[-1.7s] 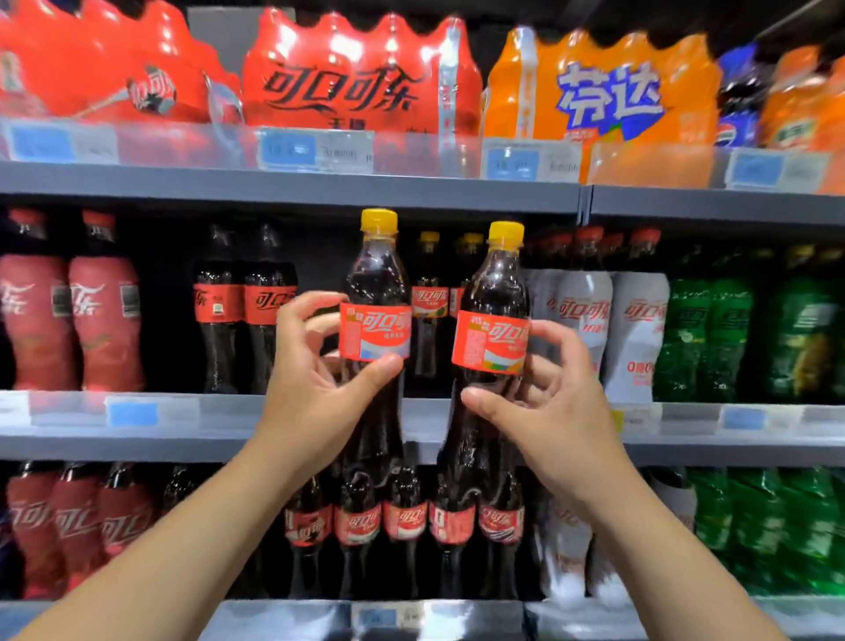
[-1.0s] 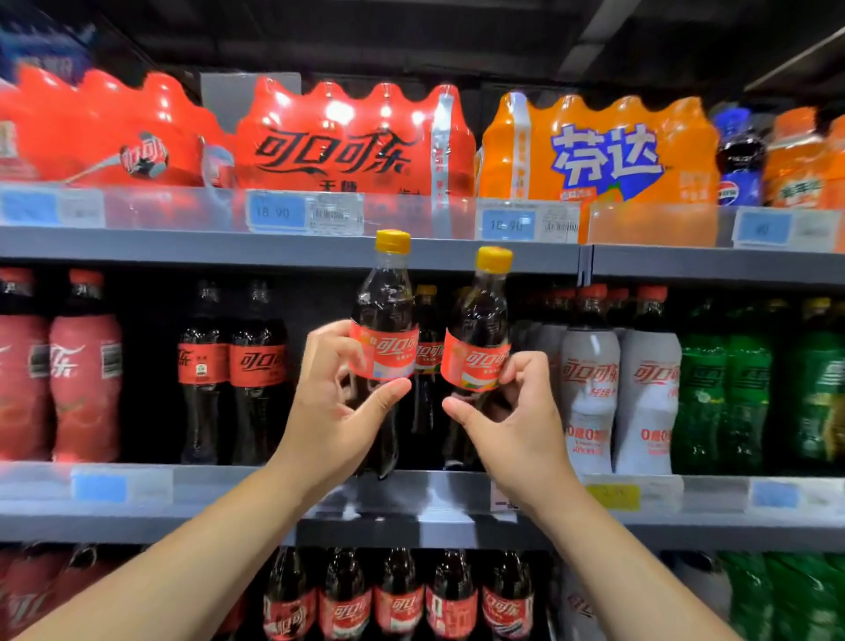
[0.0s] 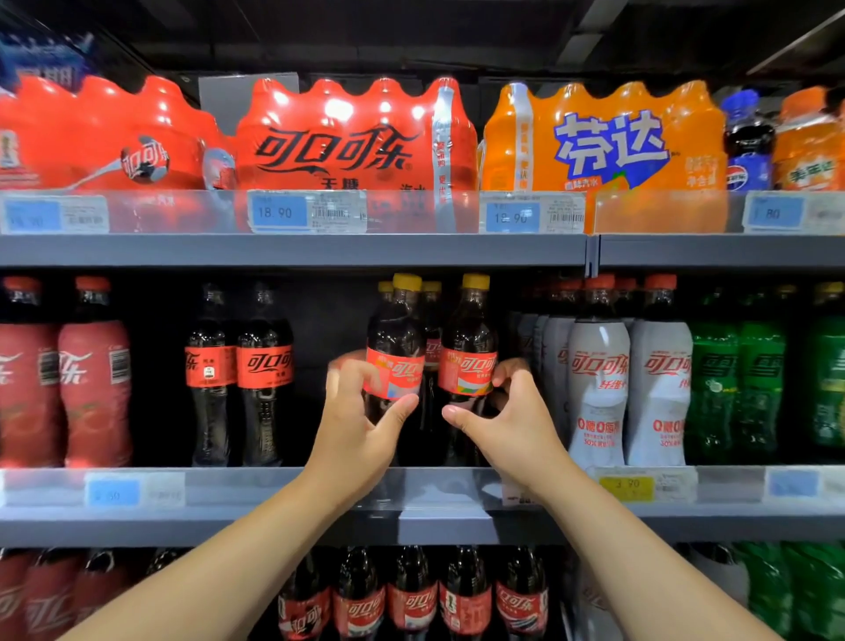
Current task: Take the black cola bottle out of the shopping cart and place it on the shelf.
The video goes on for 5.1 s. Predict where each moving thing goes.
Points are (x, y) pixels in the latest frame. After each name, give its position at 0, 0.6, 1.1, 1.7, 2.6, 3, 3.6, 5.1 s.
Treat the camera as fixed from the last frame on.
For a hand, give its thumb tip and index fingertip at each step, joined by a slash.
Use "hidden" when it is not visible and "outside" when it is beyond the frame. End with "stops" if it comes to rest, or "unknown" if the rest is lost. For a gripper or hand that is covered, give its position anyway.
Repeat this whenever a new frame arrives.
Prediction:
black cola bottle with yellow cap: (396, 370) (374, 371) (374, 372) (385, 369) stops
black cola bottle with yellow cap: (467, 373) (447, 371) (431, 371) stops
left hand: (405, 395)/(382, 391) (389, 394)/(350, 377) (386, 408)/(350, 386) (390, 413)/(358, 397) (387, 415)/(375, 414) (356, 429)/(354, 402) outside outside
right hand: (443, 408)/(483, 384) (427, 408)/(466, 374) (436, 427)/(452, 413) (428, 424)/(458, 422) (420, 427)/(429, 395) (414, 447)/(419, 402) outside outside

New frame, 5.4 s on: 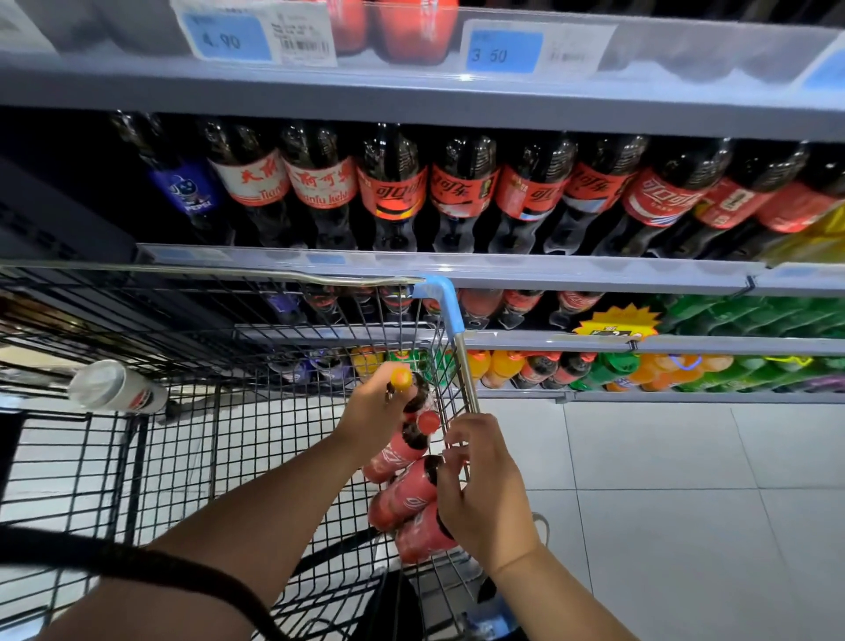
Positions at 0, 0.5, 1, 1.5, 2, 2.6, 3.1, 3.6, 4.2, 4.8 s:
black cola bottle with yellow cap: (411, 398) (401, 391) (372, 388) (346, 383) hidden hidden hidden hidden hidden hidden
left hand: (414, 382)/(413, 381) (394, 378)/(398, 364) (361, 374)/(359, 359) (321, 311)/(318, 288) unknown
right hand: (450, 454)/(446, 431) (446, 452)/(441, 432) (435, 447)/(434, 414) (386, 424)/(405, 358) (435, 353)/(471, 173) unknown

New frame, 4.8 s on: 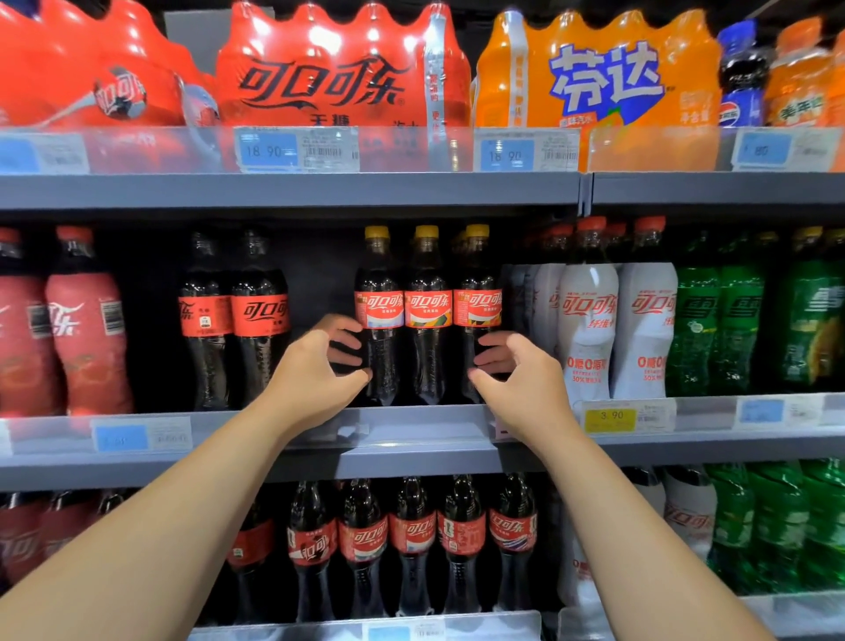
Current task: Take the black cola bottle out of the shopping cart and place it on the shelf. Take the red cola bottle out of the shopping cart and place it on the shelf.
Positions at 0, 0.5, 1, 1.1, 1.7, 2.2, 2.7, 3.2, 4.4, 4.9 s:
left hand: (368, 371)/(363, 329) (344, 393)/(343, 345) outside outside outside outside outside outside outside outside
right hand: (471, 368)/(478, 345) (436, 389)/(440, 345) outside/(176, 607) outside outside outside outside outside outside outside

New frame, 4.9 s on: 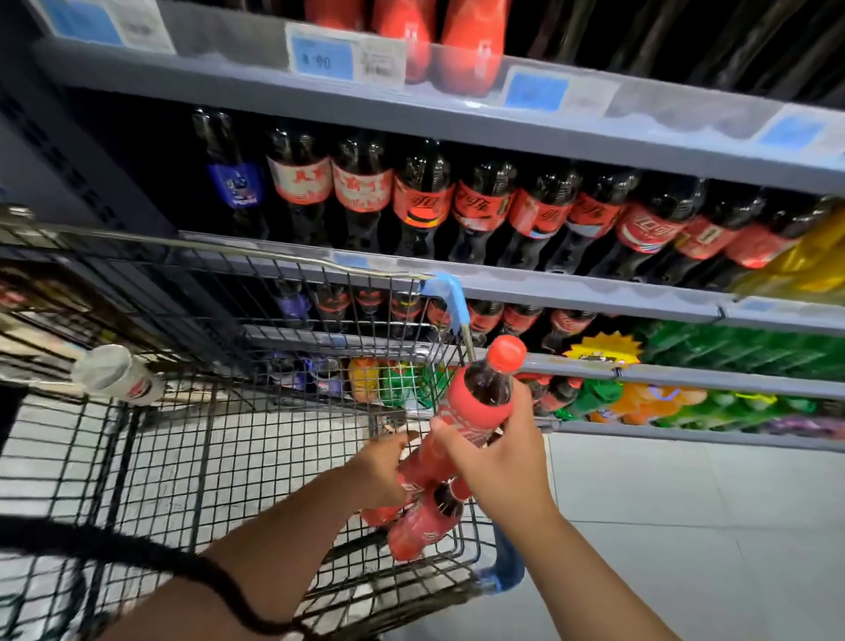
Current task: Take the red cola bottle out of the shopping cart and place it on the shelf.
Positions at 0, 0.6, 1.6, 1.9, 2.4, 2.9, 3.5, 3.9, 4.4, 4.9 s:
red cola bottle with red cap: (462, 420) (463, 426) (489, 368) (517, 329) outside hidden hidden hidden hidden hidden
red cola bottle with red cap: (392, 500) (398, 475) (369, 434) (351, 387) (287, 65) hidden hidden hidden hidden hidden
left hand: (410, 492)/(408, 450) (410, 475)/(418, 445) (389, 435)/(372, 395) (358, 391)/(340, 324) outside unknown
right hand: (431, 423)/(475, 378) (441, 419)/(475, 373) (456, 377)/(491, 343) (486, 334)/(516, 281) (691, 125)/outside unknown

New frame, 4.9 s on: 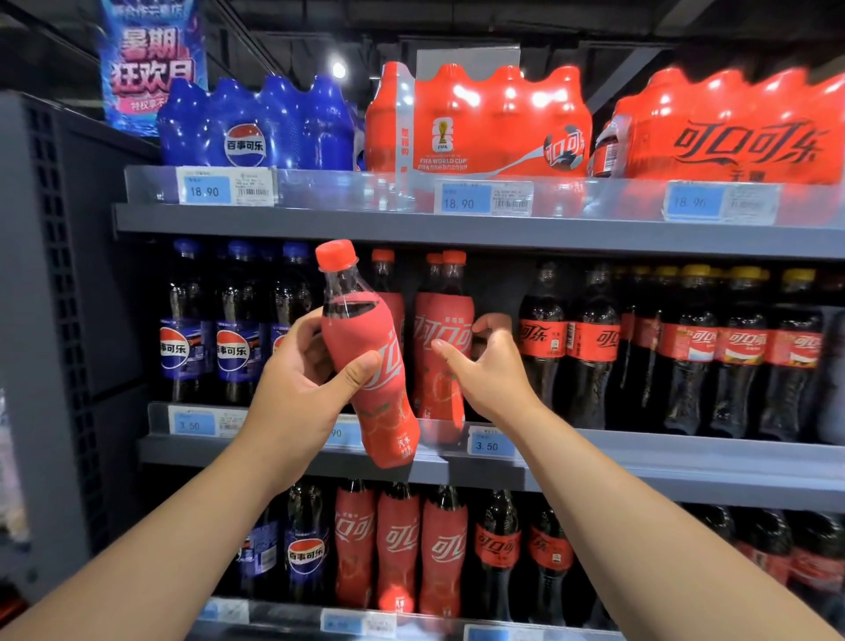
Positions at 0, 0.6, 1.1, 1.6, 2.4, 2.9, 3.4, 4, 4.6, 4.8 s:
red cola bottle with red cap: (445, 346) (442, 346) (438, 341) (429, 337) stops
red cola bottle with red cap: (367, 357) (354, 355) (358, 366) (355, 374) (499, 331) (468, 332) (477, 341) stops
left hand: (376, 360)/(359, 319) (370, 358)/(347, 320) (368, 365)/(349, 328) (359, 376)/(344, 333) (408, 340)/(379, 296) (395, 367)/(353, 331) (387, 368)/(354, 320) (377, 377)/(353, 325) (377, 386)/(366, 358) (385, 384)/(361, 355)
right hand: (435, 340)/(467, 332) (421, 394)/(460, 380) (421, 387)/(450, 372) (425, 378)/(448, 366) (473, 388)/(504, 335) (456, 377)/(476, 335) (470, 369)/(491, 366) (482, 386)/(490, 365) (483, 390)/(474, 373) (485, 390)/(478, 376)

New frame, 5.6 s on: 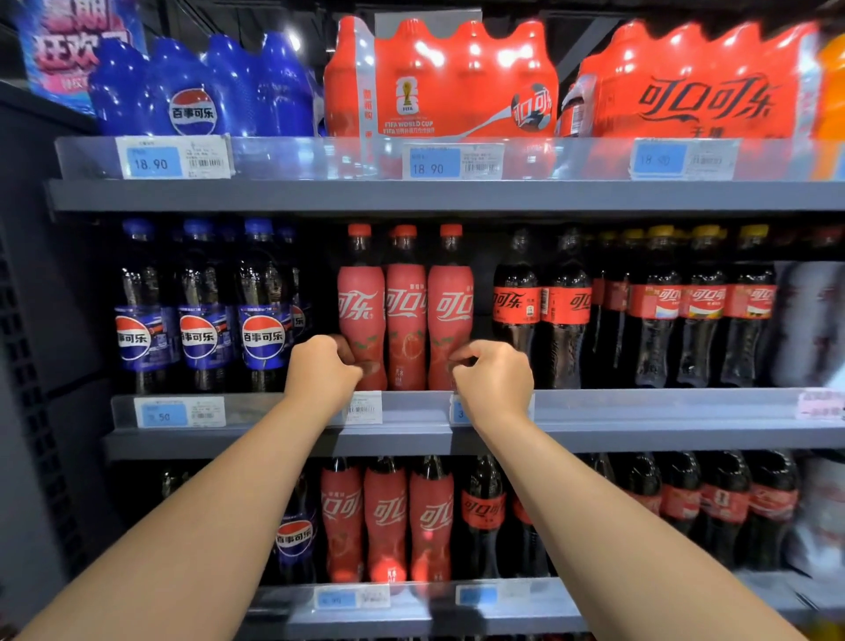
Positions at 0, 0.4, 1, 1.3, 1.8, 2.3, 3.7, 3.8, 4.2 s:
red cola bottle with red cap: hidden hidden outside outside outside outside (499, 274) (484, 283) (457, 308)
left hand: (375, 364)/(351, 372) (376, 368)/(357, 348) outside outside outside outside (396, 333)/(385, 324) (394, 326)/(378, 317) (389, 336)/(342, 304)
right hand: (465, 366)/(449, 358) (440, 372)/(451, 348) outside outside outside outside (462, 333)/(503, 321) (457, 342)/(494, 328) (445, 357)/(478, 347)

